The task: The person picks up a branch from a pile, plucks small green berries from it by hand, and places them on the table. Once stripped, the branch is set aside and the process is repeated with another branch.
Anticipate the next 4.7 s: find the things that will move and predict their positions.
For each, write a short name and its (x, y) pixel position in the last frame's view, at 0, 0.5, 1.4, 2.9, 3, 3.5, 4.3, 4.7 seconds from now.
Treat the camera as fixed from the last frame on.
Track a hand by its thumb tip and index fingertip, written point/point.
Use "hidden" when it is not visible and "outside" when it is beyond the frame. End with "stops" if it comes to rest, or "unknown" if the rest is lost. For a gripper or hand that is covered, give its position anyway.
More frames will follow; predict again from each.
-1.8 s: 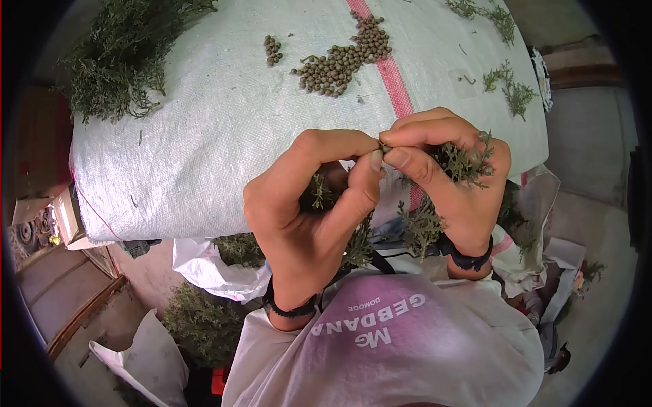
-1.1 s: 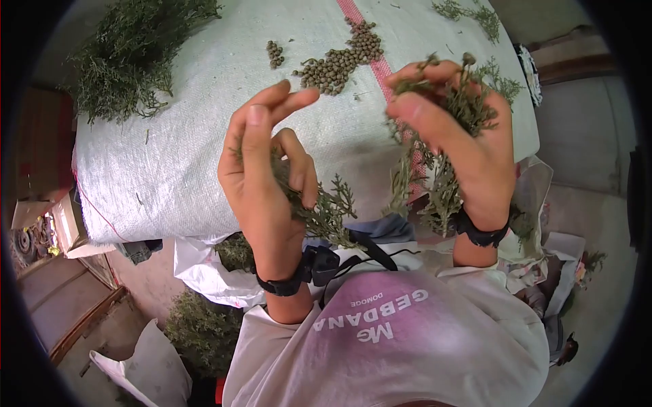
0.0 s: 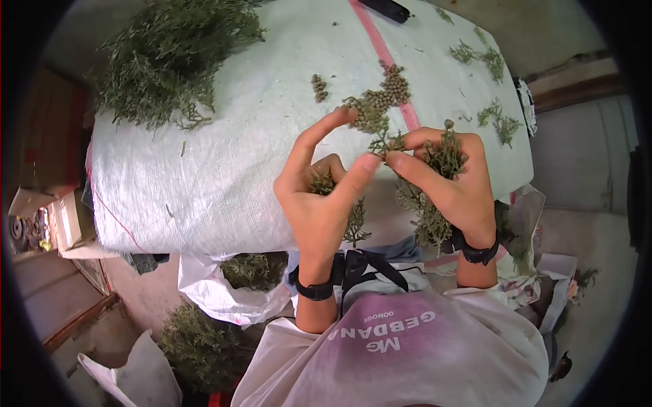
bunch of cypress sprigs with berries: (438, 175) (422, 171) (368, 108) (408, 174) (406, 177) (410, 175) (405, 185) (398, 188)
green cypress sprig: (338, 201) (335, 188) (328, 197) (319, 216) (315, 215) (335, 215) (315, 215) (310, 208)
left hand: (364, 154)/(344, 122) (354, 136)/(354, 128) (293, 138)/(294, 132) (336, 170)/(333, 165) (333, 173)/(330, 166) (335, 173)/(329, 168) (336, 174)/(330, 175) (332, 167)/(326, 172)
right hand: (396, 159)/(404, 163) (380, 171)/(388, 170) (345, 105)/(363, 92) (358, 165)/(351, 151) (354, 165)/(349, 154) (357, 166)/(355, 150) (355, 170)/(354, 156) (353, 169)/(352, 155)

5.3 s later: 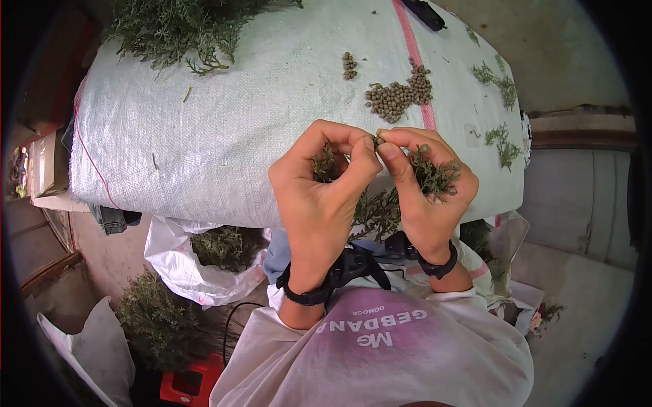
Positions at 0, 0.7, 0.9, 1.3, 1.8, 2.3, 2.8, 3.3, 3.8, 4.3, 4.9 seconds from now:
bunch of cypress sprigs with berries: (430, 179) (425, 177) (477, 166) (406, 184) (456, 174) (493, 163) (466, 183) (490, 158) (391, 76) (380, 62) (467, 146)
green cypress sprig: (336, 178) (344, 189) (343, 188) (334, 153) hidden hidden hidden hidden hidden hidden hidden
slender cypress sprig: hidden hidden hidden hidden (392, 161) (379, 169) (392, 209) (362, 184) (348, 177) (342, 180) (363, 224)
left hand: (366, 143)/(362, 146) (359, 123)/(375, 121) (310, 101)/(345, 77) (272, 112)/(329, 66) (382, 121)/(374, 110) (384, 136)/(373, 135) (412, 139)/(394, 133) (360, 119)/(363, 114) (332, 111)/(335, 108) (325, 113)/(334, 115) (354, 136)/(360, 139)
right hand: (386, 150)/(389, 136) (381, 155)/(383, 118) (447, 135)/(444, 133) (369, 175)/(375, 146) (417, 150)/(418, 148) (470, 133)/(466, 132) (430, 161)/(431, 164) (460, 130)/(454, 127) (373, 74)/(387, 60) (361, 69)/(372, 60) (410, 124)/(402, 112)

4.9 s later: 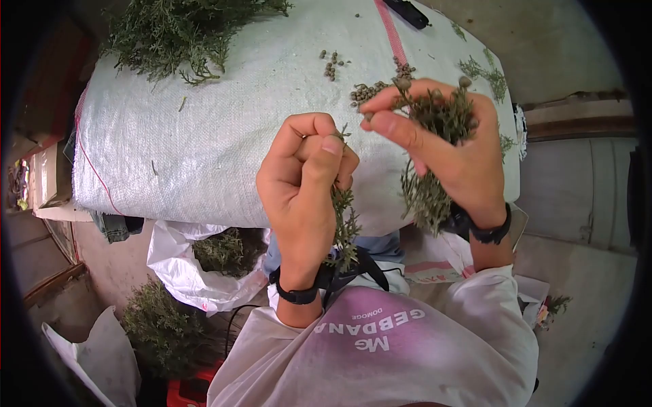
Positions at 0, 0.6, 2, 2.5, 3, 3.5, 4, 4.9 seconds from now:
bunch of cypress sprigs with berries: (440, 132) (444, 176) (425, 165) (447, 164) (401, 141) (414, 161) (433, 131) (399, 122)
slender cypress sprig: (343, 214) (344, 205) (369, 198) (348, 183) (344, 172) (355, 194) (352, 179) (346, 157)
left hand: (329, 132)/(337, 135) (370, 163)/(359, 155) (361, 140)/(381, 131) (341, 167)/(330, 94) (354, 166)/(319, 89) (385, 180)/(345, 92) (358, 132)/(348, 121) (338, 117)/(354, 123)
right hand: (381, 116)/(375, 106) (390, 168)/(392, 143) (380, 163)/(384, 132) (444, 111)/(442, 111) (360, 132)/(356, 119) (373, 175)/(370, 150) (389, 134)/(379, 115) (385, 115)/(391, 106)

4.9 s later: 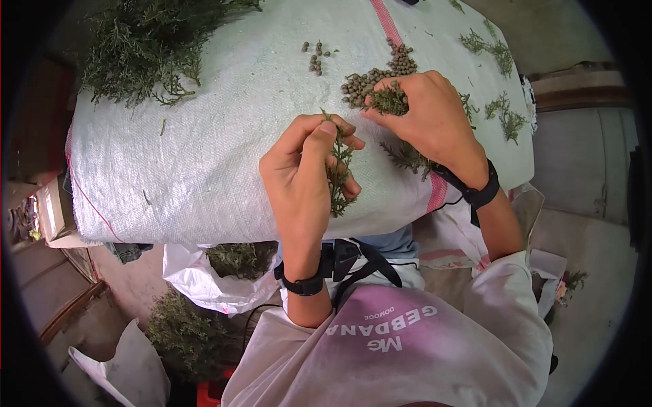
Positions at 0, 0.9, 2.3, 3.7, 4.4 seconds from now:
bunch of cypress sprigs with berries: (399, 114) (447, 201) (448, 188) (445, 208) (437, 212)
slender cypress sprig: (338, 168) (357, 224) hidden hidden hidden
left hand: (324, 123)/(344, 127) (388, 193)/(381, 198) (394, 183)/(385, 182) (411, 198)/(403, 185) (409, 200)/(400, 192)
right hand: (383, 108)/(388, 96) (419, 177)/(392, 169) (406, 171)/(402, 154) (423, 195)/(421, 174) (427, 202)/(422, 182)

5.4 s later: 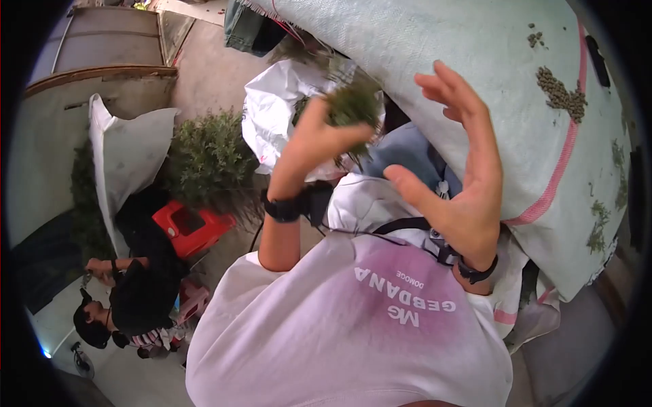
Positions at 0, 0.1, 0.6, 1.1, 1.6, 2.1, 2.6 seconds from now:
bunch of cypress sprigs with berries: (349, 114) (306, 79) (325, 128) stops
left hand: (368, 131)/(366, 109) (330, 103)/(330, 94) (297, 123)/(298, 124) (296, 126)/(291, 126) (291, 120)/(293, 122) (246, 67)/(252, 62) outside
right hand: (403, 175)/(440, 75) (415, 176)/(447, 80) (464, 156)/(458, 136) (442, 169)/(439, 152) (549, 38)/(542, 22) unknown

